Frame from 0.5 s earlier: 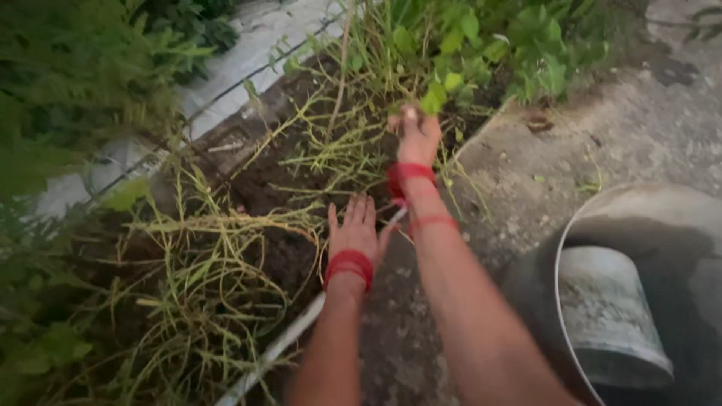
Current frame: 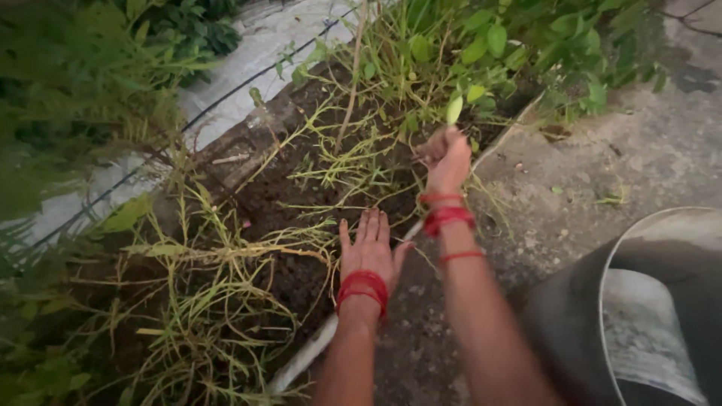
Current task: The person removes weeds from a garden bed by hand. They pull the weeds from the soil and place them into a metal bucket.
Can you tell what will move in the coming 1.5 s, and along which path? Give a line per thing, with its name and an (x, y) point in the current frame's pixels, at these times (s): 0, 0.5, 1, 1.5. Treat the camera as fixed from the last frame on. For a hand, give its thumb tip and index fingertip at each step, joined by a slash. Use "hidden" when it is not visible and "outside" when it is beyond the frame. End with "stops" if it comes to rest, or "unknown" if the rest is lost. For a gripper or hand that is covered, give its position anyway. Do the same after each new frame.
small green weed sprig: (431, 147) (439, 129) (424, 134) (413, 127)
right hand: (459, 120)/(452, 142) (452, 111)/(448, 134) (457, 106)/(445, 129) (432, 105)/(428, 131)

